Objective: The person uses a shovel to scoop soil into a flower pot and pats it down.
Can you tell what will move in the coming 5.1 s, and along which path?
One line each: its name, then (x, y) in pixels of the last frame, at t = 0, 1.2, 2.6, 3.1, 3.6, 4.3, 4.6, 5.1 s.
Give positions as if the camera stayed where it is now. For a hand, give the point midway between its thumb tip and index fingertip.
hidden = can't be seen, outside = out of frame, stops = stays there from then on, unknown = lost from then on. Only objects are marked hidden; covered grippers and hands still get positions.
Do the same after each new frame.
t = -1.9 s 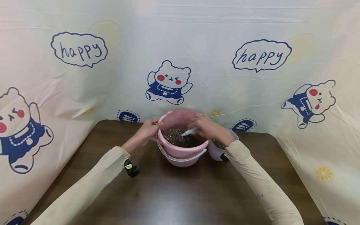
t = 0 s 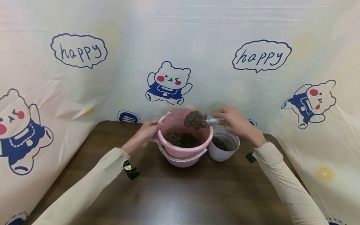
small light blue shovel: (206, 121) (232, 125) (238, 129) (237, 129) (232, 125) (211, 119) (201, 125) (196, 126)
right hand: (209, 120) (235, 126) (247, 128) (246, 127) (241, 124) (221, 119) (209, 122) (199, 120)

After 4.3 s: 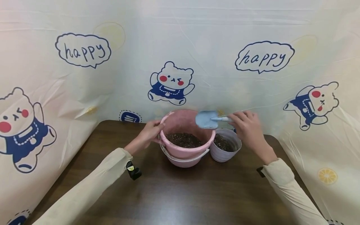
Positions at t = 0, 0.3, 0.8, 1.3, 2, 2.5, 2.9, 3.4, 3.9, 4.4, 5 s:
small light blue shovel: (214, 119) (203, 125) (198, 126) (194, 130) (193, 129) (185, 136) (191, 132) (188, 138) (187, 140) (187, 139) (186, 137)
right hand: (224, 119) (211, 122) (201, 120) (192, 122) (193, 124) (188, 132) (191, 127) (190, 133) (188, 138) stops

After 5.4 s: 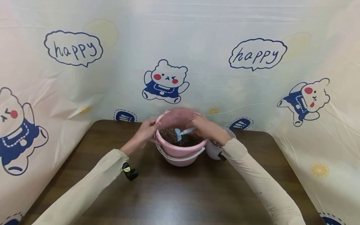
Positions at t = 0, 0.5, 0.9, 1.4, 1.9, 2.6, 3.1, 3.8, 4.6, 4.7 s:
small light blue shovel: (181, 133) (182, 130) (185, 125) (192, 121) (204, 117) (222, 120) (232, 124) (235, 130) (236, 120) (233, 118)
right hand: (183, 133) (184, 130) (189, 126) (196, 122) (209, 119) (227, 123) (238, 127) (243, 129) (244, 120) (242, 119)

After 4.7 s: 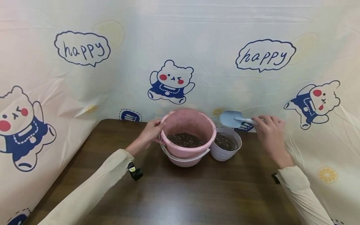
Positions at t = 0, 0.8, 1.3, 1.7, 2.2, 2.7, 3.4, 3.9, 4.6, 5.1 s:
small light blue shovel: (238, 119) (208, 121) (201, 127) (197, 128) (193, 131) (189, 138) (186, 140) (187, 141) (185, 139) (185, 137)
right hand: (248, 121) (217, 119) (202, 120) (195, 120) (190, 125) (190, 133) (186, 136) (189, 137) stops

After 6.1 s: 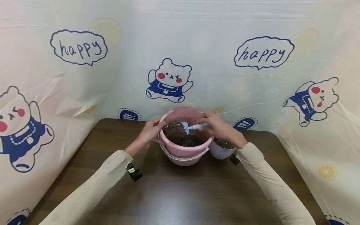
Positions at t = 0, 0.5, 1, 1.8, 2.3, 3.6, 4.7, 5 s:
small light blue shovel: (187, 128) (193, 121) (205, 119) (224, 120) (234, 124) (241, 124) (204, 119) (192, 126)
right hand: (193, 128) (198, 122) (211, 120) (230, 123) (242, 127) (253, 122) (209, 117) (196, 120)

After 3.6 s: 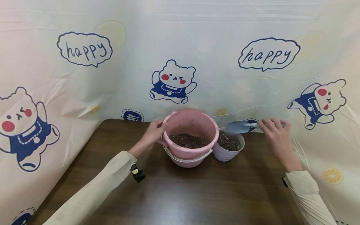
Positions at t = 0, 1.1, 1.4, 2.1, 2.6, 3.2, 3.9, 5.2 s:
small light blue shovel: (245, 126) (207, 120) (196, 127) (192, 132) (188, 135) (185, 138) (186, 138) (192, 128)
right hand: (257, 124) (212, 118) (200, 122) (189, 127) (190, 130) (185, 136) (189, 135) (197, 128)

